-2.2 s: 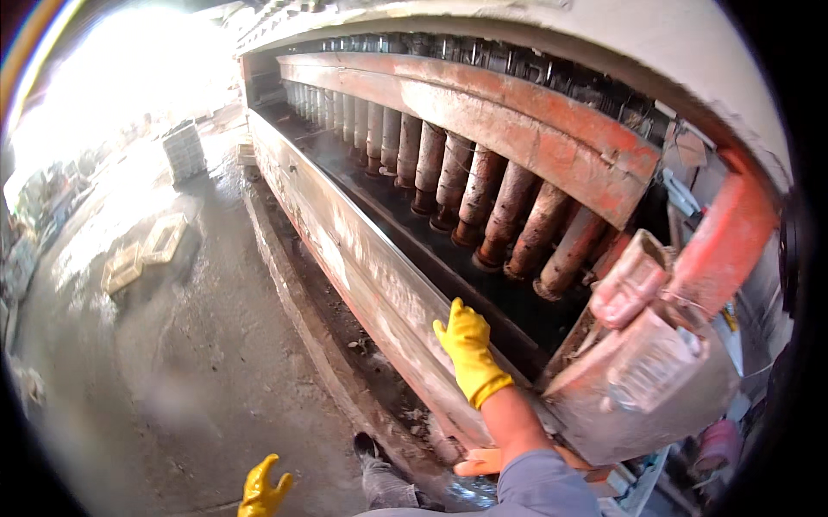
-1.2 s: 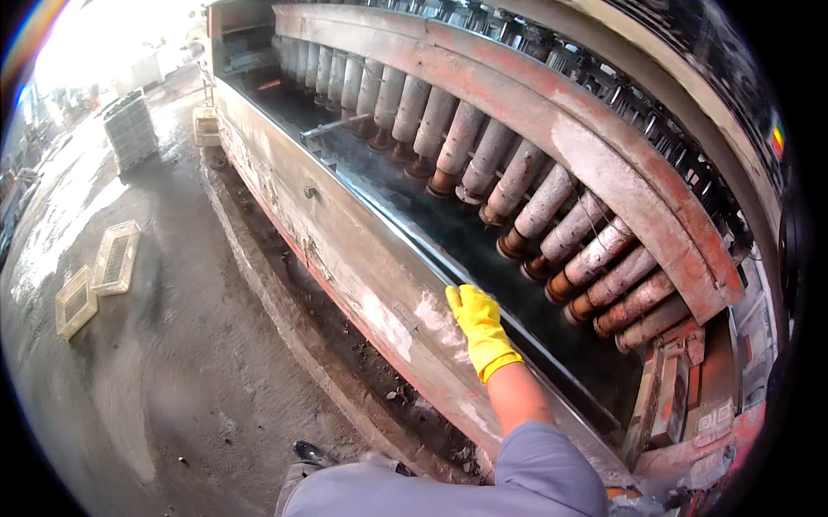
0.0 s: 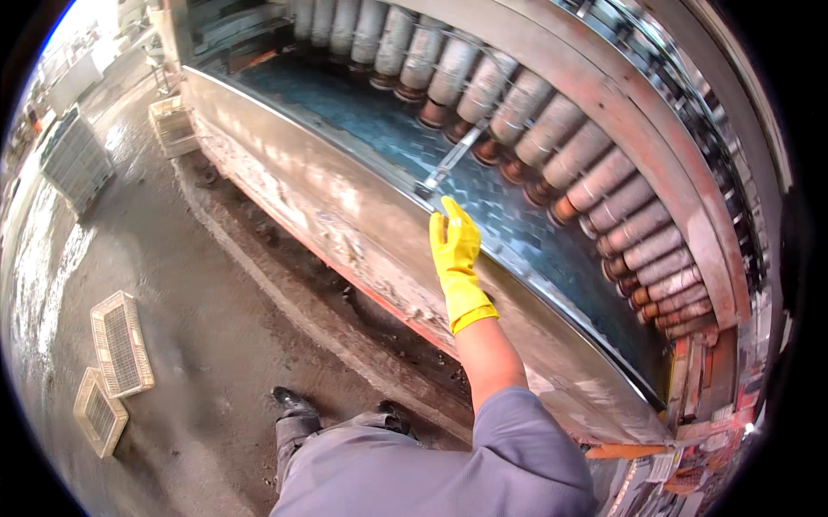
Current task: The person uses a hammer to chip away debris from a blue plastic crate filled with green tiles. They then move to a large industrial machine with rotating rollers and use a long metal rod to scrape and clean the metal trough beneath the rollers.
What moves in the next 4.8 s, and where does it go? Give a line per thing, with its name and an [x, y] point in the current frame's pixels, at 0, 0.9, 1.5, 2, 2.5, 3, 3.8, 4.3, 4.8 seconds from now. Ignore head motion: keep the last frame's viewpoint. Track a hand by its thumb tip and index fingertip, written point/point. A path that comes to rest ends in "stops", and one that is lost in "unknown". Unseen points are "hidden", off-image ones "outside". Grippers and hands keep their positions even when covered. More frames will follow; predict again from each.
long metal bar: [420, 203] [420, 203] [327, 127] [330, 107] [326, 97] [308, 90] [290, 107] [294, 118] [285, 129]
left hand: [288, 479]/[285, 481] [157, 356]/[158, 363] [177, 93]/[177, 88] [222, 53]/[218, 54] [234, 50]/[228, 51] [237, 52]/[231, 52] [218, 65]/[213, 64] [213, 71]/[209, 69] [204, 77]/[200, 74]
right hand: [437, 215]/[447, 202] [445, 182]/[447, 192] [389, 133]/[395, 151] [400, 125]/[403, 143] [410, 136]/[421, 152] [416, 147]/[433, 164] [390, 152]/[411, 169] [384, 161]/[403, 177] [371, 168]/[388, 185]

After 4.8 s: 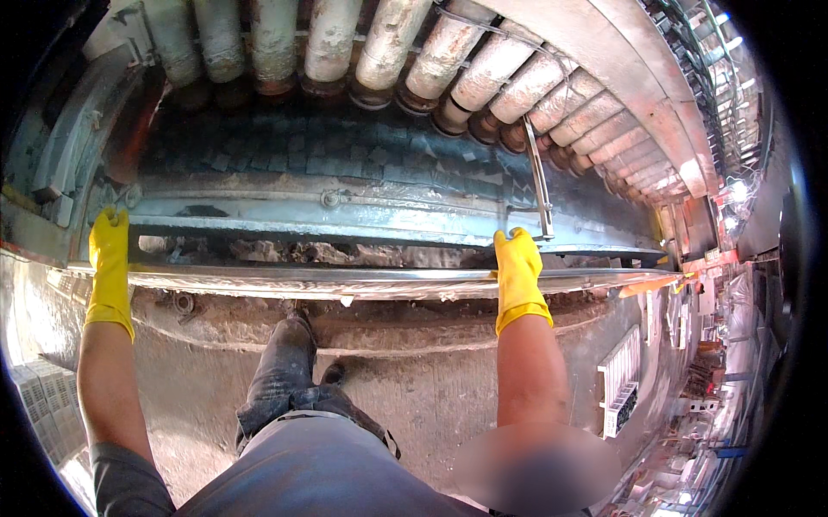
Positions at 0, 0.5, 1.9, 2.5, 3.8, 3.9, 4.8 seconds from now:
long metal bar: [369, 233] [367, 246] [347, 215] [349, 196] [352, 156] [351, 153] [352, 182]
left hand: [121, 210]/[109, 210] [120, 221]/[107, 219] [114, 189]/[101, 189] [115, 168]/[105, 171] [133, 125]/[120, 130] [132, 124]/[120, 128] [120, 158]/[110, 163]
right hand: [500, 231]/[513, 236] [505, 245]/[520, 245] [506, 220]/[518, 223] [506, 199]/[517, 203] [503, 161]/[515, 167] [501, 159]/[515, 164] [504, 185]/[514, 190]

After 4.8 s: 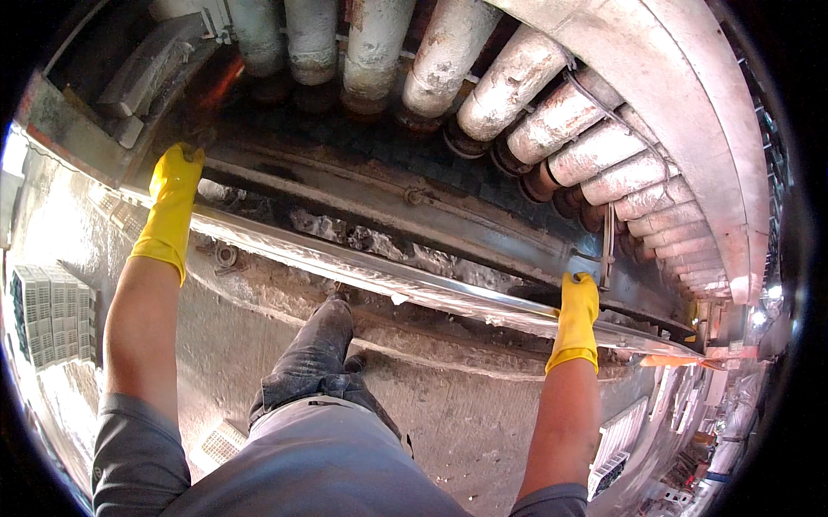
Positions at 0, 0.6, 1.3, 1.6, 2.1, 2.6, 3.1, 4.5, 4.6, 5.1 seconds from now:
long metal bar: [433, 230] [434, 255] [418, 286] [405, 290] [400, 312] [408, 299] [414, 275] [424, 209] [426, 208] [428, 193]
left hand: [200, 150]/[188, 150] [194, 166]/[181, 163] [186, 193]/[172, 188] [184, 202]/[170, 196] [180, 219]/[167, 213] [182, 208]/[169, 202] [188, 183]/[175, 179] [206, 134]/[187, 132] [208, 130]/[190, 129] [212, 119]/[197, 117]
right hand: [567, 271]/[575, 275] [563, 288]/[574, 290] [555, 315]/[568, 313] [554, 319]/[565, 319] [545, 335]/[557, 334] [550, 326]/[561, 326] [560, 305]/[570, 306] [570, 259]/[579, 262] [571, 258]/[581, 261] [573, 245]/[582, 251]

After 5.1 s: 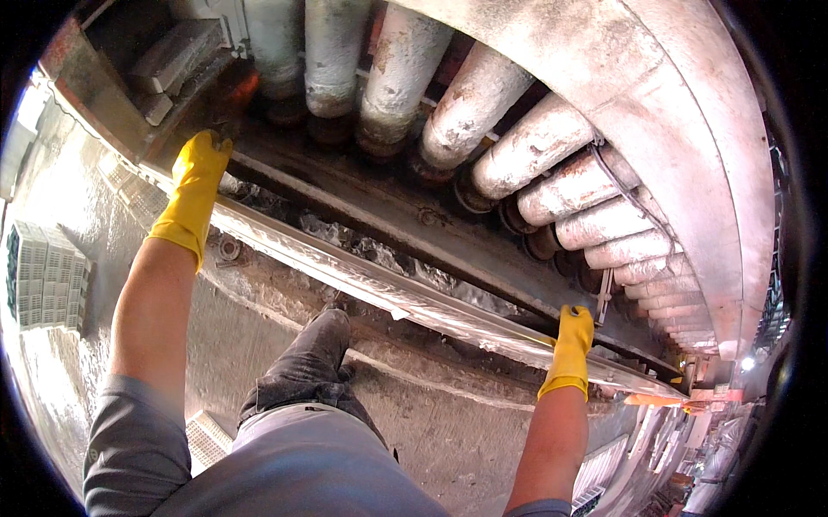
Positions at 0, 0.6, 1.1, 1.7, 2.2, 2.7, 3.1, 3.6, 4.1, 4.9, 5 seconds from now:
long metal bar: [433, 248] [430, 262] [433, 293] [432, 303] [423, 324] [415, 347] [406, 350] [395, 329] [399, 304] [412, 274] [414, 267]
left hand: [227, 140]/[212, 135] [220, 151]/[204, 144] [207, 173]/[194, 165] [203, 177]/[190, 169] [196, 200]/[185, 189] [191, 222]/[178, 211] [186, 228]/[173, 217] [185, 206]/[171, 197] [190, 187]/[177, 178] [203, 159]/[188, 153] [205, 154]/[190, 148]
right hand: [566, 304]/[575, 308] [564, 314]/[573, 317] [554, 336]/[564, 337] [549, 342]/[559, 343] [540, 359]/[552, 360] [535, 378]/[547, 377] [532, 380]/[545, 378] [538, 366]/[549, 366] [547, 348]/[558, 348] [559, 325]/[567, 327] [560, 319]/[568, 322]

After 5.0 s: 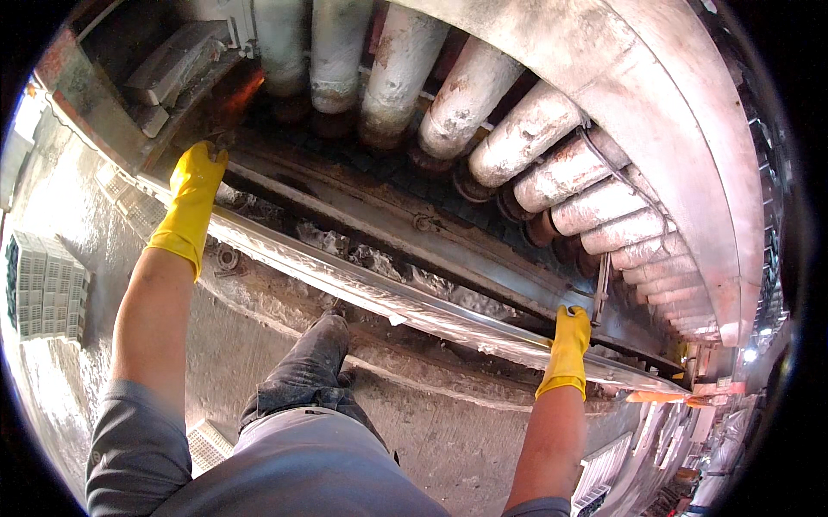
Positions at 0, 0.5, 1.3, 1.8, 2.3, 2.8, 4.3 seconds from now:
long metal bar: [427, 255] [436, 234] [425, 263] [418, 280] [415, 298] [409, 322] [424, 310]
left hand: [223, 152]/[208, 146] [235, 133]/[219, 128] [219, 156]/[205, 152] [210, 173]/[196, 165] [204, 188]/[189, 179] [197, 207]/[185, 199] [201, 193]/[187, 184]
right hand: [563, 304]/[571, 307] [567, 289]/[578, 294] [563, 311]/[572, 314] [557, 326]/[565, 327] [550, 338]/[560, 339] [543, 354]/[554, 353] [548, 344]/[558, 345]

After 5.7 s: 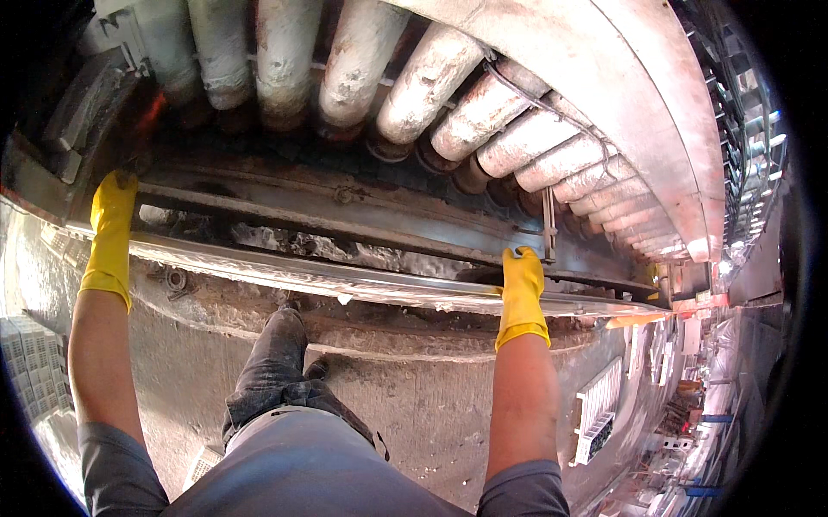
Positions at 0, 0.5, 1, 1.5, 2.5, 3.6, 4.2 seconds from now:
long metal bar: [369, 231] [374, 214] [374, 214] [370, 250] [367, 274] [355, 305] [356, 291]
left hand: [131, 175]/[120, 175] [138, 162]/[126, 162] [141, 165]/[130, 164] [134, 191]/[123, 189] [128, 210]/[116, 206] [125, 240]/[113, 233] [121, 227]/[109, 221]
right hand: [509, 250]/[521, 250] [508, 235]/[521, 237] [507, 235]/[519, 238] [504, 262]/[515, 263] [496, 286]/[511, 284] [495, 309]/[508, 305] [498, 297]/[511, 296]

